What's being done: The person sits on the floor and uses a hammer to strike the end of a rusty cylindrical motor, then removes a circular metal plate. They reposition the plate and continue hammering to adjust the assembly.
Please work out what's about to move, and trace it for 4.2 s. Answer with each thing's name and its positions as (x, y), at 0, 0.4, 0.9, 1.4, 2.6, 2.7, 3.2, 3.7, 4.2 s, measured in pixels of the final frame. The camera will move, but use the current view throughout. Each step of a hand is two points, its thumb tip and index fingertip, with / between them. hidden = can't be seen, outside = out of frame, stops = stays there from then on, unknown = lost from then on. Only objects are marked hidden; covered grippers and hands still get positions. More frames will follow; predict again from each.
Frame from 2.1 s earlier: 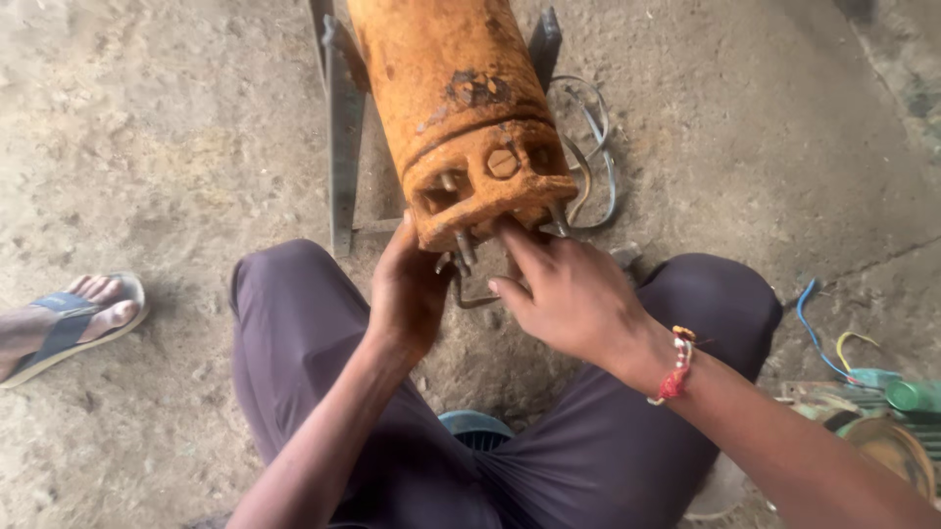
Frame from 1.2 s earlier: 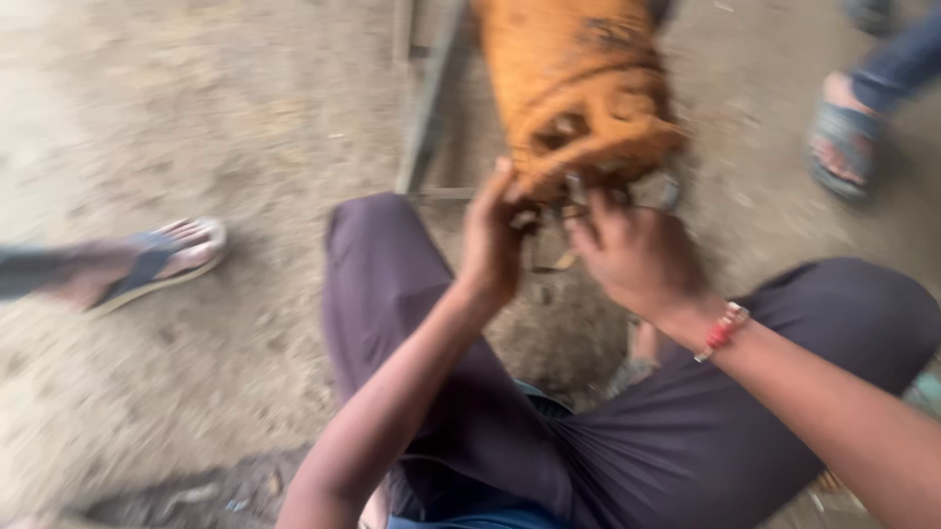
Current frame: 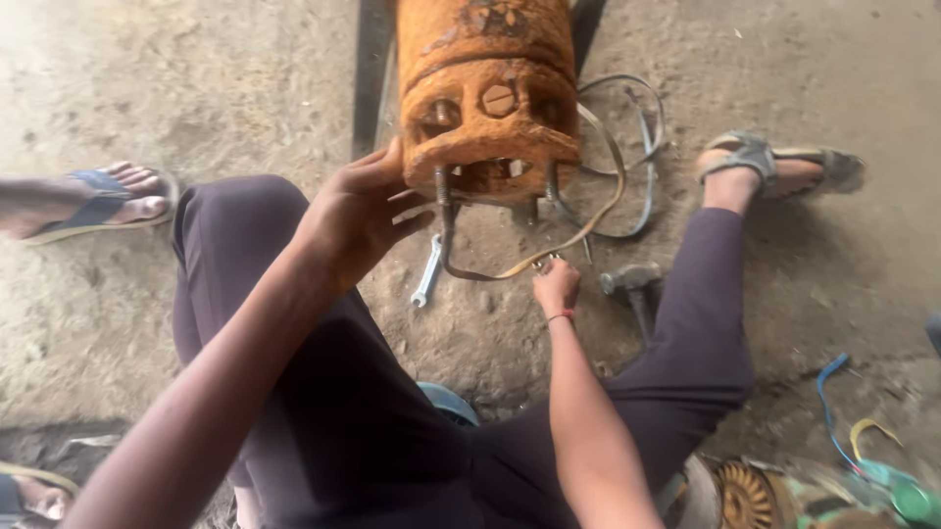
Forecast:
rusty orange motor end cap with studs: (490, 129) (476, 119) (503, 196) (589, 248) (513, 141) (512, 141) (536, 193) (504, 134) (514, 162)
left hand: (398, 149)/(431, 148) (382, 135)/(423, 164) (409, 180)/(437, 198) (418, 196)/(476, 211) (435, 164)/(428, 124) (445, 163)/(429, 121) (457, 220)/(448, 198) (456, 211)/(443, 137) (443, 213)/(430, 155)
right hand: (539, 266)/(543, 262) (593, 176)/(592, 170) (618, 156)/(599, 144) (684, 293)/(681, 257) (596, 163)/(604, 139) (604, 160)/(612, 132) (603, 209)/(628, 166) (568, 233)/(602, 155) (592, 201)/(599, 169)

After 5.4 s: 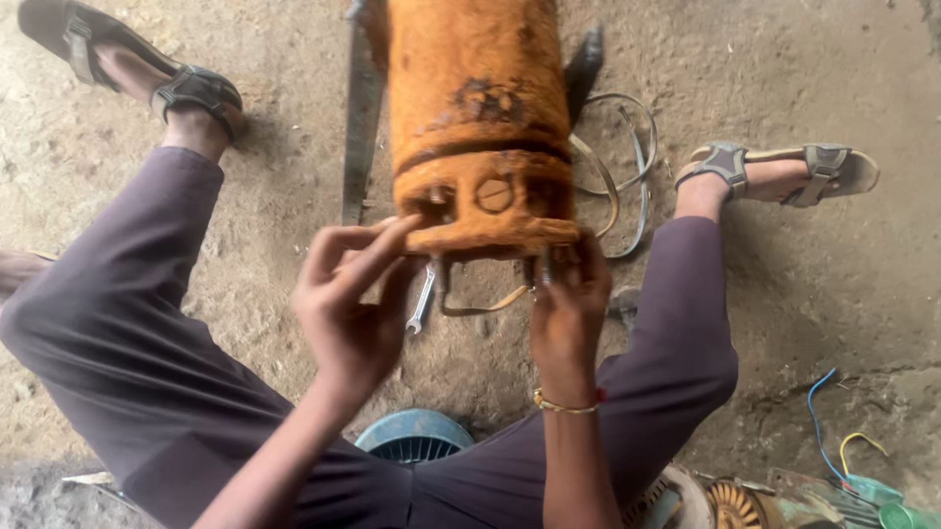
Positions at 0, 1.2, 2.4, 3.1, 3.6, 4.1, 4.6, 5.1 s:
short sledge hammer with dark handle: (623, 309) (602, 356) (587, 358) (598, 368) (749, 216) (772, 116) (672, 170) (690, 150)
left hand: (422, 249)/(413, 214) (317, 360)/(285, 299) (351, 317)/(338, 254) (330, 288)/(315, 240) (406, 287)/(395, 220) (403, 299)/(406, 220) (398, 316)/(404, 221) (399, 316)/(409, 222)
right hand: (547, 264)/(566, 229) (595, 368)/(611, 370) (560, 271)/(565, 281) (567, 279)/(571, 286) (690, 235)/(712, 253) (703, 181)/(734, 188) (690, 171)/(712, 158) (692, 189)/(717, 160)

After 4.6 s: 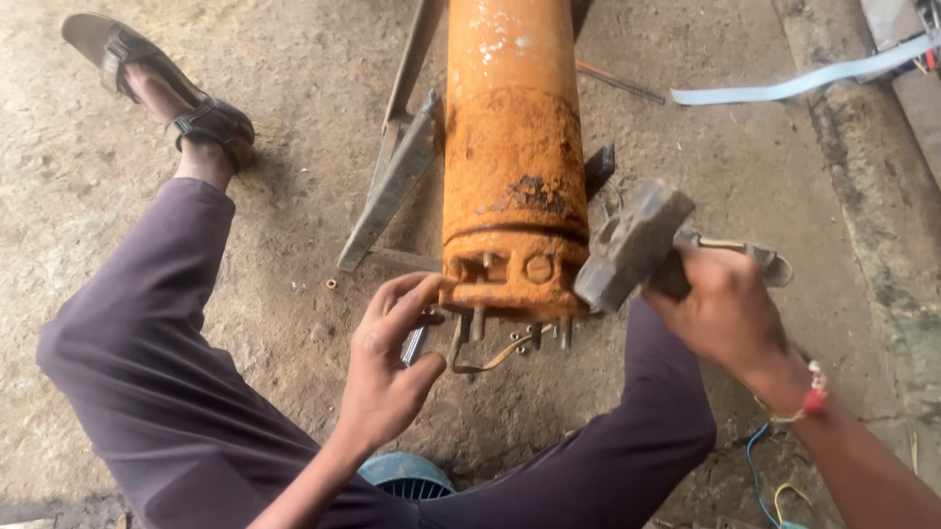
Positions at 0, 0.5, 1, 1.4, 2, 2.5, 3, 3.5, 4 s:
short sledge hammer with dark handle: (647, 253) (660, 240) (561, 99) (527, 85) (531, 219) (718, 220) (650, 271) (573, 309) (570, 317)
rusty orange motor end cap with studs: (516, 273) (519, 276) (525, 274) (529, 274) (541, 282) (520, 284) stops
left hand: (426, 355)/(442, 274) (428, 355)/(448, 276) (425, 343)/(427, 276) (447, 360)/(461, 289) (439, 357)/(460, 293) (432, 360)/(459, 285) (431, 370)/(453, 291) (416, 376)/(431, 292) (416, 374)/(435, 286)
right hand: (665, 257)/(680, 249) (666, 272)/(685, 252) (583, 175)/(627, 140) (580, 143)/(612, 114) (611, 245)/(629, 211) (701, 266)/(733, 271) (670, 306)/(685, 278) (554, 331)/(564, 351) (541, 338)/(553, 352)

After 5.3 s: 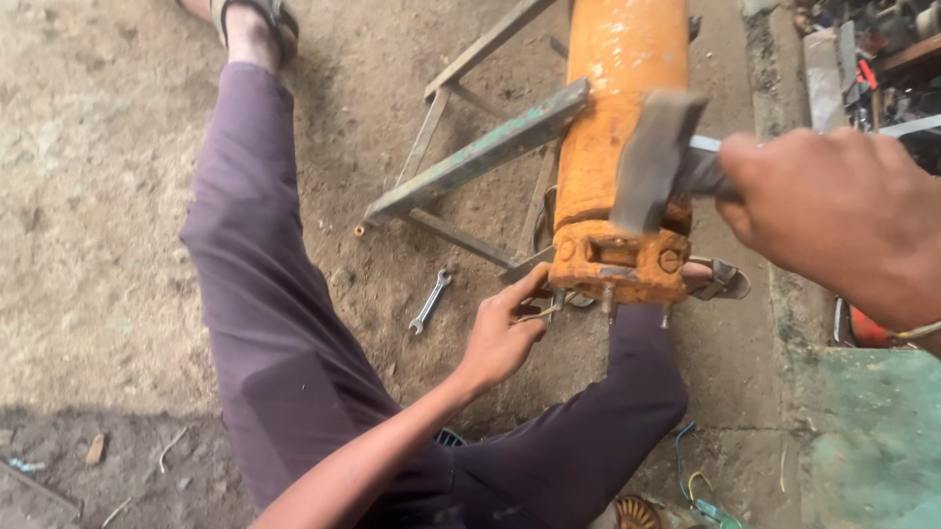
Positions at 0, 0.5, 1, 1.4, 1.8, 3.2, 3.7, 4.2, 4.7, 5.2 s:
short sledge hammer with dark handle: (669, 165) (626, 223) (656, 178) (664, 172) (663, 206) (424, 294) (414, 348) (417, 340) (420, 333) (437, 341)
rusty orange motor end cap with studs: (620, 262) (623, 270) (619, 270) (618, 271) (620, 277) stops
left hand: (534, 326)/(542, 264) (535, 326)/(542, 264) (534, 331)/(543, 271) (534, 332)/(543, 272) (536, 338)/(545, 277) (452, 324)/(446, 286) (417, 348)/(402, 338) (426, 360)/(423, 354) (423, 356)/(415, 342) (438, 362)/(428, 344)
right hand: (727, 209)/(751, 196) (709, 209)/(725, 203) (735, 212)/(756, 209) (740, 200)/(759, 197) (729, 239)/(751, 235) (408, 316)/(409, 319) (416, 287)/(417, 294) (416, 309)/(408, 315) (425, 289)/(429, 312) (422, 298)/(436, 317)

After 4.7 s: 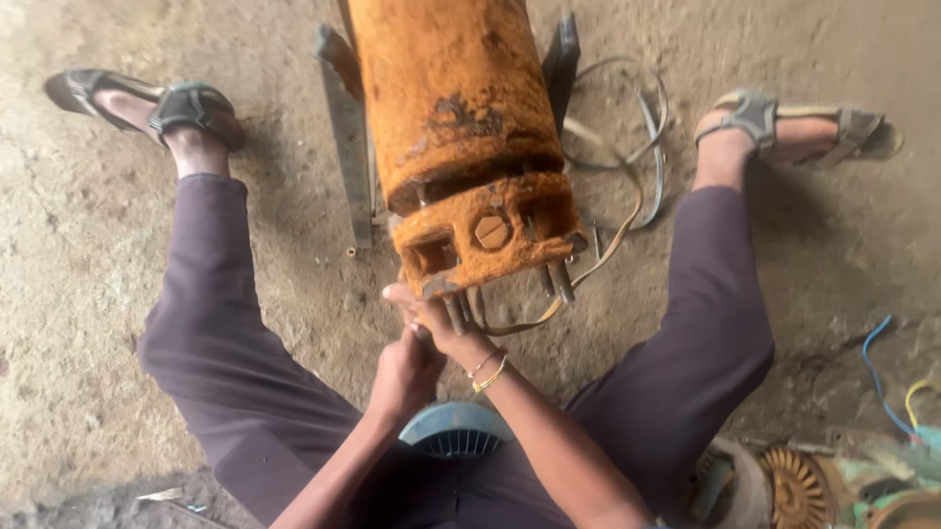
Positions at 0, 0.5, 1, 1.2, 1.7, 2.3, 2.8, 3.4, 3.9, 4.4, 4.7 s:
short sledge hammer with dark handle: (421, 332) (439, 335) (443, 357) (445, 365) (436, 343) (423, 313) (608, 209) (767, 113) (667, 256) (634, 213) (614, 240)
rusty orange motor end cap with studs: (488, 235) (488, 235) (488, 235) (488, 235) (488, 235) (488, 235) (478, 210) (499, 346) (496, 352) (495, 379) (492, 375)
left hand: (444, 350)/(433, 337) (455, 353)/(442, 338) (456, 366)/(439, 339) (458, 364)/(437, 341) (457, 377)/(443, 362) (330, 278)/(332, 265) (447, 278)/(441, 216) (437, 344)/(430, 299) (434, 357)/(444, 348) (432, 375)/(438, 366) (426, 366)/(433, 357)
right hand: (392, 292)/(413, 312) (396, 301)/(420, 314) (407, 304)/(426, 319) (403, 307)/(422, 320) (407, 311)/(425, 328) (421, 318)/(423, 316) (553, 312)/(551, 287) (739, 166)/(760, 139) (693, 286)/(700, 283) (643, 269)/(637, 267) (639, 282)/(626, 278)

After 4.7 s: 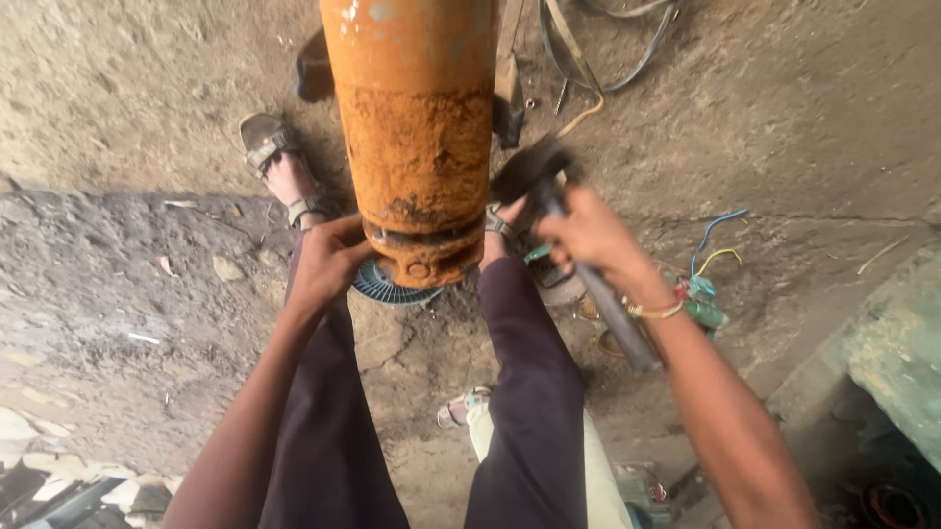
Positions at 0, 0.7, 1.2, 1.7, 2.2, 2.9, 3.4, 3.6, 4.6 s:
short sledge hammer with dark handle: (540, 184) (518, 198) (527, 191) (544, 214) (518, 290) (506, 288) (536, 294) (501, 291) (384, 104)
rusty orange motor end cap with studs: (425, 257) (425, 256) (428, 252) (432, 247) (441, 245) (440, 247) (440, 249) (440, 248) (452, 224)
left hand: (384, 239)/(390, 224) (385, 236)/(386, 215) (385, 231)/(385, 208) (386, 228)/(390, 208) (391, 226)/(393, 200) (390, 231)/(390, 204) (390, 229)/(391, 202) (392, 230)/(390, 202) (441, 251)/(446, 268)
right hand: (536, 228)/(534, 215) (521, 237)/(523, 222) (524, 229)/(525, 220) (534, 262)/(538, 247) (518, 335)/(535, 328) (509, 330)/(527, 320) (516, 339)/(534, 333) (497, 326)/(520, 320) (418, 171)/(448, 159)

